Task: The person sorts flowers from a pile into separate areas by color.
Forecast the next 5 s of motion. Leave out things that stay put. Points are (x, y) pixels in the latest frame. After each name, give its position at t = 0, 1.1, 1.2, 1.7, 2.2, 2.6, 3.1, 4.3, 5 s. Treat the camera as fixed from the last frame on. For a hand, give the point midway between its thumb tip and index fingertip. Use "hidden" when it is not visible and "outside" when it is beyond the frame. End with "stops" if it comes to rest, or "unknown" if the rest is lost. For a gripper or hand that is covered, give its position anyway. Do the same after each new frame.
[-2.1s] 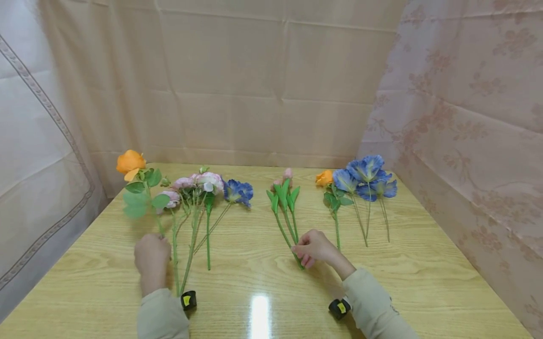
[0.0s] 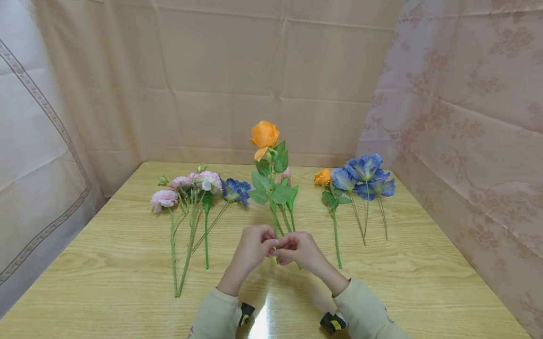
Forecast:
orange rose with leaves: (271, 179) (307, 184) (310, 184) (319, 189) (311, 202) stops
left hand: (277, 242) (282, 244) (281, 245) (281, 249) (280, 253) (279, 254) (278, 255) (216, 233) (195, 244)
right hand: (275, 251) (309, 240) (312, 239) (326, 238) (328, 239) (326, 245) (322, 245) (311, 248) (311, 250)

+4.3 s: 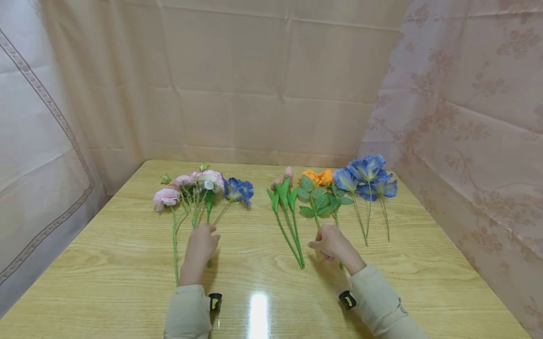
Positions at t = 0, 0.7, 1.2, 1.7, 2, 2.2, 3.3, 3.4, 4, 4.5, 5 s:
pink and white peony stem: (200, 201) (199, 201) (188, 198) (188, 193) (188, 186) (185, 179) (233, 179) (239, 180) (258, 181) (255, 192) (253, 199)
left hand: (218, 232) (197, 243) (189, 239) (182, 231) (179, 228) (185, 225) (246, 228) (250, 229) (260, 232) (254, 231) (254, 237)
right hand: (313, 248) (312, 250) (312, 251) (311, 251) (309, 251) (308, 250) (265, 253) (261, 252) (257, 255) (259, 255) (261, 250)

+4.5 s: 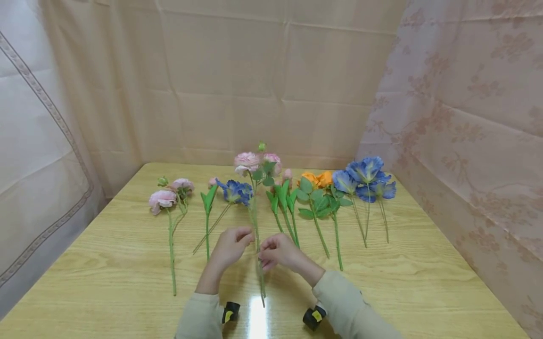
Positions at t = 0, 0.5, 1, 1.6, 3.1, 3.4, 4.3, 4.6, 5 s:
pink and white peony stem: (255, 193) (253, 200) (251, 203) stops
blue iris: (233, 199) (233, 199) (233, 199) (233, 199) (233, 199) (231, 199) (228, 197) (219, 182) (214, 160)
left hand: (254, 233) (254, 238) (256, 242) (257, 244) (211, 232) (208, 235) (205, 232) (204, 229) (213, 221)
right hand: (259, 256) (261, 251) (261, 252) (263, 251) (273, 251) stops

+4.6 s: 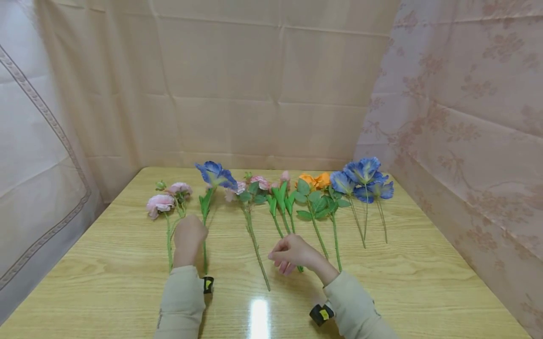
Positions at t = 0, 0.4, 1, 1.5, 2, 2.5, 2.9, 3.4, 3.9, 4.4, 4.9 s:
blue iris: (216, 185) (210, 162) (223, 160) (244, 164) (266, 171) (268, 173) (272, 170) (315, 157) (360, 154) (374, 162) (369, 174)
left hand: (202, 232) (211, 224) (233, 225) (254, 233) (266, 238) (271, 239) (272, 237) (267, 239) (267, 241) stops
right hand: (271, 258) (272, 258) (270, 250) (267, 247) (264, 246) (269, 247) (275, 243) (310, 226) (352, 216) (367, 216) (368, 226)

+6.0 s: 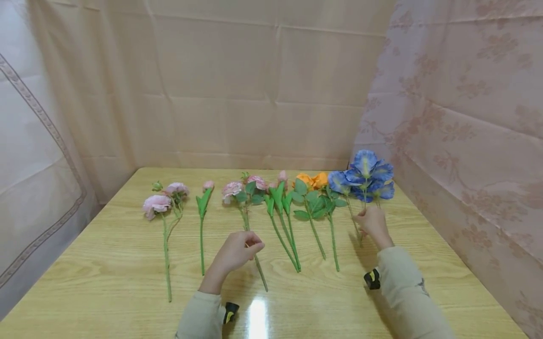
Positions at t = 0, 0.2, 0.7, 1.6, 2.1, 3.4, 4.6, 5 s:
pink peony stem: (167, 217) (167, 217) (167, 217) (167, 217) (168, 216) (165, 188) (224, 179) (242, 180)
left hand: (264, 245) (260, 243) (221, 233) (172, 248) (167, 257) (186, 240) (239, 237) (253, 242)
right hand: (354, 220) (347, 218) (335, 220) (328, 227) (327, 229) (317, 234) (277, 250) (262, 258)

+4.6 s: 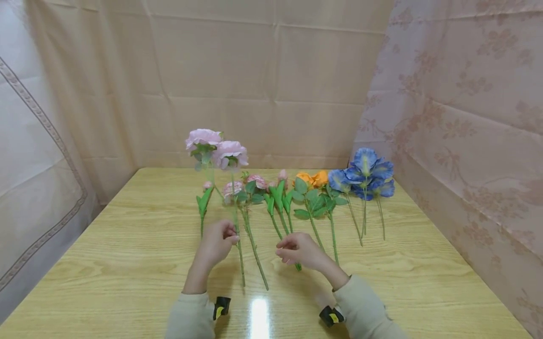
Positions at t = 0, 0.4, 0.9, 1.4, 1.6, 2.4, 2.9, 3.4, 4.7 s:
pink peony stem: (223, 179) (242, 180) (246, 182) (246, 182) (248, 183) (249, 193) (250, 197) (248, 201) (248, 202)
left hand: (239, 236) (253, 241) (258, 241) (260, 239) (260, 239) (256, 242) (256, 243) (257, 245) (245, 240)
right hand: (277, 249) (262, 257) (260, 261) (262, 261) (262, 257) (261, 251) stops

